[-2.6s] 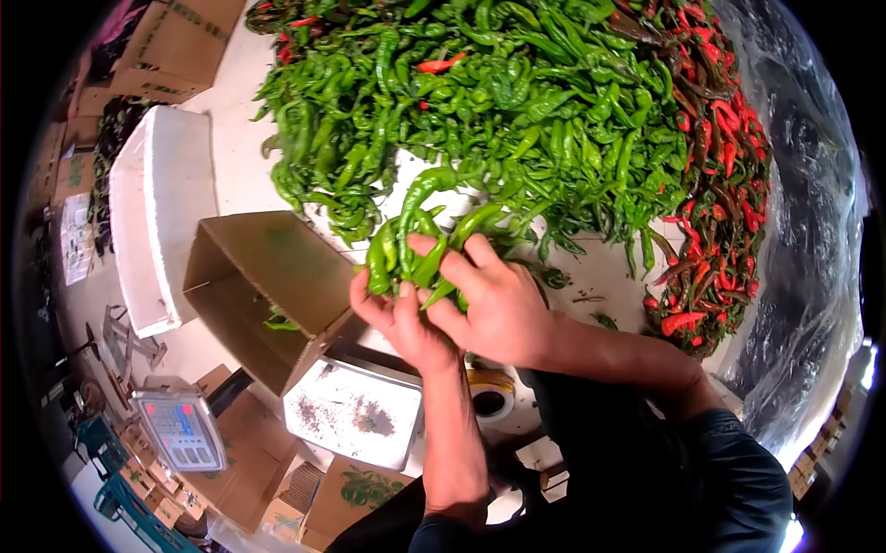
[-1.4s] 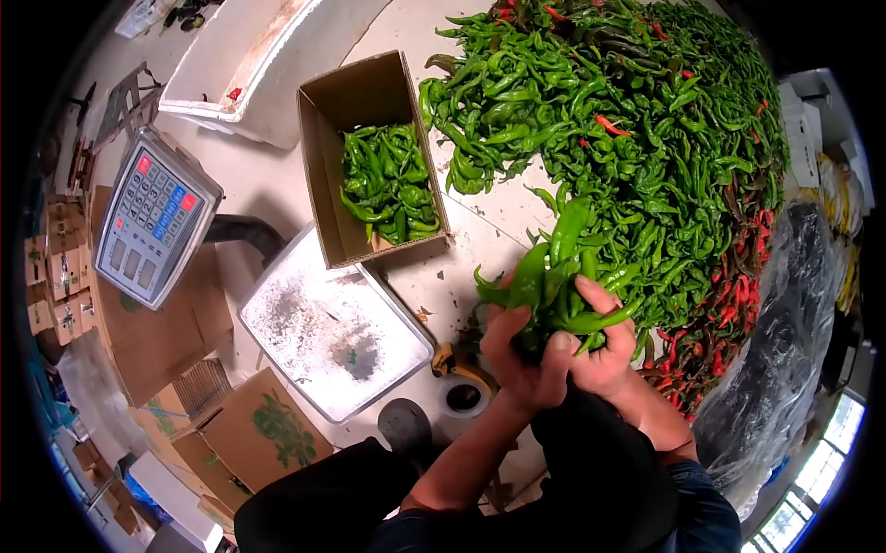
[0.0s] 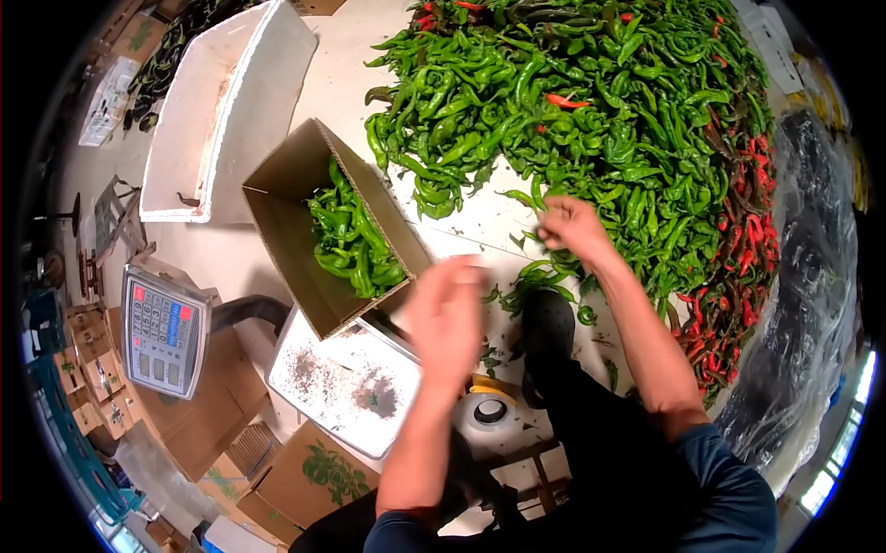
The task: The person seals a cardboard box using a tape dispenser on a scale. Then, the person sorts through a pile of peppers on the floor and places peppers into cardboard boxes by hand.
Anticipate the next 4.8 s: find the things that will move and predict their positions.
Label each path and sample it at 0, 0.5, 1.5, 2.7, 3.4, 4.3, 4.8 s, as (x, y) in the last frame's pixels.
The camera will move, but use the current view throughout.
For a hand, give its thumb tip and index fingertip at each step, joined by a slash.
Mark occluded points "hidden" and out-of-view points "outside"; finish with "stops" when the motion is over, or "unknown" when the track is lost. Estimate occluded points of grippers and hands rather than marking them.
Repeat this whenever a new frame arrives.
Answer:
left hand: (465, 274)/(467, 262) (359, 256)/(361, 236) (342, 271)/(343, 251) (466, 91)/(449, 90) (484, 154)/(465, 127) stops
right hand: (541, 217)/(543, 205) (503, 285)/(503, 275) (509, 298)/(509, 287) (488, 89)/(492, 65) (539, 151)/(545, 158) (532, 151)/(540, 157) (542, 135)/(541, 137)

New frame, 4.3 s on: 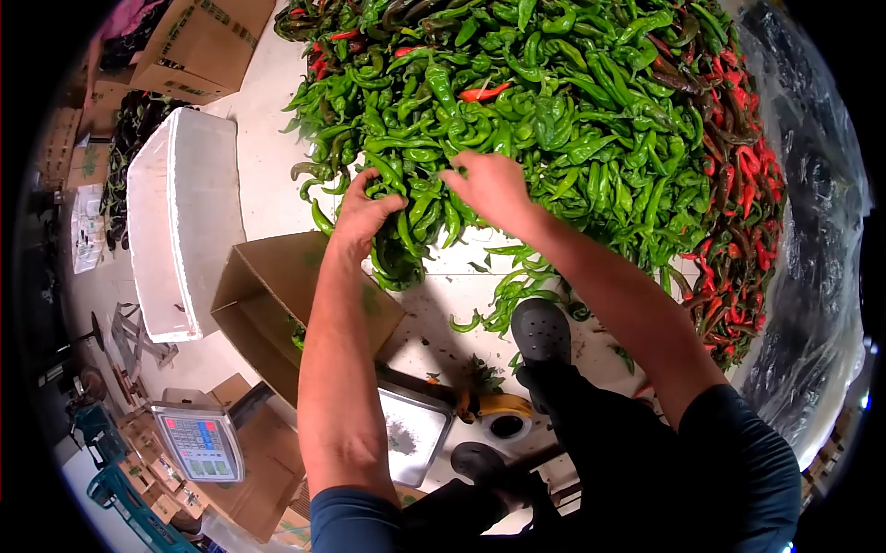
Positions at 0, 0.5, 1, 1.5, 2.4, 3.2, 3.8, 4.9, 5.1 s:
bunch of green peppers: hidden hidden hidden (420, 202) (501, 240) (471, 268) (306, 328) (303, 298) (303, 298)
left hand: (407, 200)/(385, 172) (406, 200)/(384, 172) (410, 202)/(359, 167) (411, 215)/(364, 218) (478, 256)/(461, 231) (420, 295)/(423, 243) (251, 381)/(244, 354) (238, 401)/(234, 387) (319, 390)/(325, 380)
right hand: (449, 179)/(464, 178) (453, 158)/(455, 158) (573, 309)/(563, 289) (432, 204)/(442, 152) (505, 228)/(507, 209) (462, 256)/(463, 243) (243, 368)/(257, 345) (262, 389)/(227, 367) (291, 376)/(263, 358)

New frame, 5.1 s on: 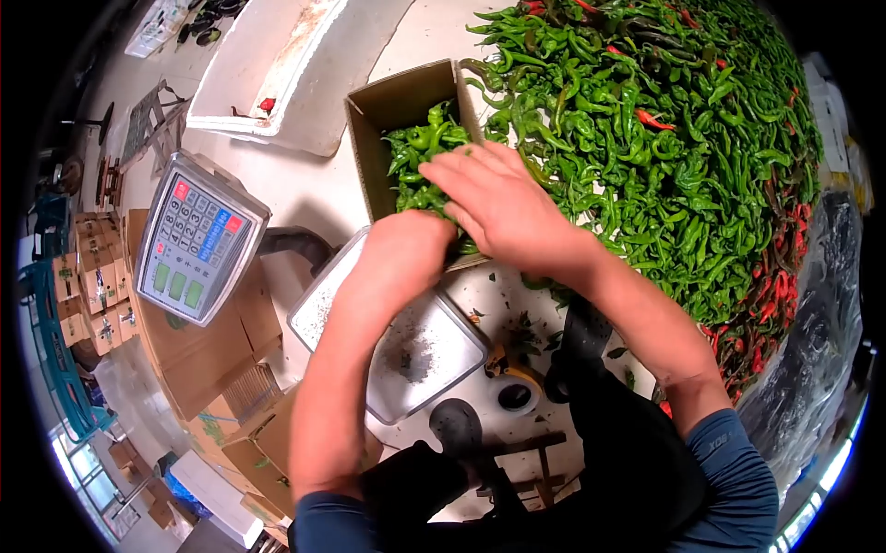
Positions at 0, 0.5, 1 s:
left hand: (432, 250)/(442, 244) (428, 250)/(425, 247) (437, 216)/(458, 217)
right hand: (453, 206)/(435, 168) (547, 178)/(537, 158) (593, 229)/(584, 221)

